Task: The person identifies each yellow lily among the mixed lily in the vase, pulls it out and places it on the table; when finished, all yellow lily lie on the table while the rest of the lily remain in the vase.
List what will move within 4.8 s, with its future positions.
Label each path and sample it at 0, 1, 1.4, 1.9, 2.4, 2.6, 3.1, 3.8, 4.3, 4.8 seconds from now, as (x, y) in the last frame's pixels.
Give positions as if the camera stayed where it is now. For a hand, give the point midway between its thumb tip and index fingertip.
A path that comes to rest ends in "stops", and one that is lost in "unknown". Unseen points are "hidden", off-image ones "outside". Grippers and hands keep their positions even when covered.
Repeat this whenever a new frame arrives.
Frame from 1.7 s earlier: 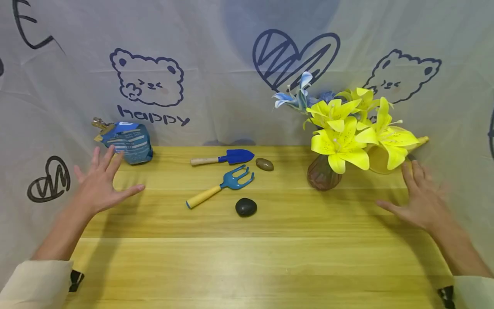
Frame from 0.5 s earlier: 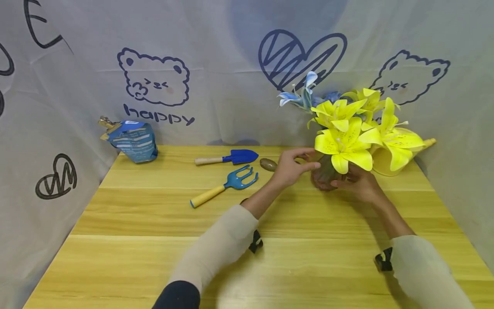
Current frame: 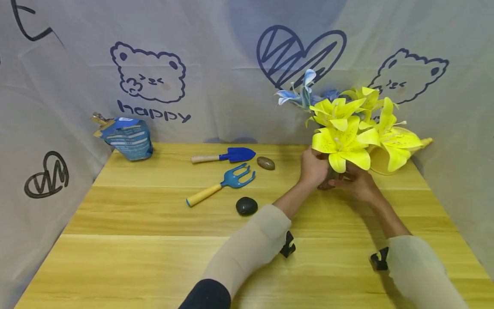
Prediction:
yellow lily: (342, 148) (342, 150) (345, 151) (346, 152) (348, 152) (346, 152) (288, 147) (145, 181) (138, 201) (138, 196)
yellow lily: (388, 139) (396, 138) (388, 127) (390, 120) (393, 125) (394, 127) (380, 133) (370, 138) (361, 142) (361, 142)
left hand: (325, 159) (327, 157) (328, 158) (330, 157) (330, 157) (329, 157) (273, 163) (151, 193) (139, 211) (171, 198)
right hand: (326, 171) (350, 150) (351, 143) (353, 141) unknown

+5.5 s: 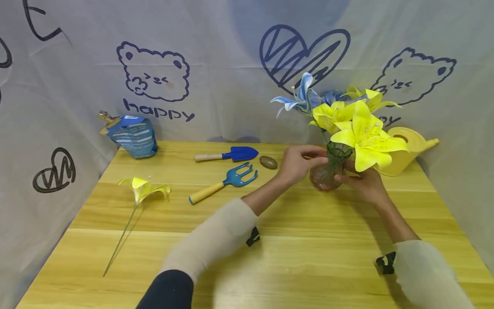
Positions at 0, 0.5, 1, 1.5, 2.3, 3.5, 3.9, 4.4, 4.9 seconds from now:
yellow lily: (364, 142) (365, 142) (369, 140) (346, 140) (187, 195) (156, 214) stops
left hand: (320, 155) (344, 152) (347, 150) (320, 149) (182, 219) (174, 218) (278, 169) (326, 144) (333, 141)

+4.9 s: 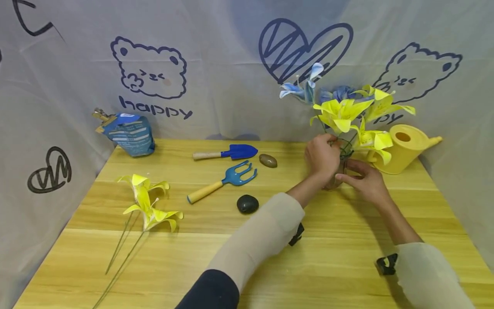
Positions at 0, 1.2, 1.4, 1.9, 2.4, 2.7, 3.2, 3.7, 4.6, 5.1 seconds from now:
yellow lily: (340, 115) (347, 87) (361, 72) (256, 132) (203, 220) (195, 230) (196, 237) (193, 230) (189, 229) (189, 229)
yellow lily: (373, 142) (373, 142) (373, 142) (373, 142) (373, 142) (373, 142) (373, 142) (373, 142) (373, 142) (358, 147)
left hand: (334, 139) (340, 119) (341, 113) (247, 167) (193, 238) (184, 248) (178, 247) (176, 249) (333, 154) (341, 150)

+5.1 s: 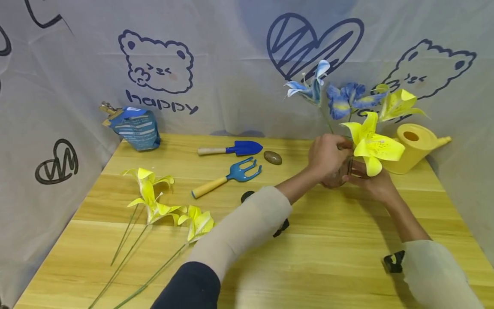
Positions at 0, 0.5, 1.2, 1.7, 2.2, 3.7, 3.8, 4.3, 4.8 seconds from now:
yellow lily: (371, 143) (384, 100) (264, 229) (240, 240) (253, 245) stops
yellow lily: (398, 105) (398, 105) (398, 105) (398, 105) (398, 105) (413, 102) (425, 95) (433, 86) (322, 207)
left hand: (348, 148) (354, 121) (245, 238) (229, 251) (255, 204) (365, 134) (373, 130) (366, 150) (291, 240)

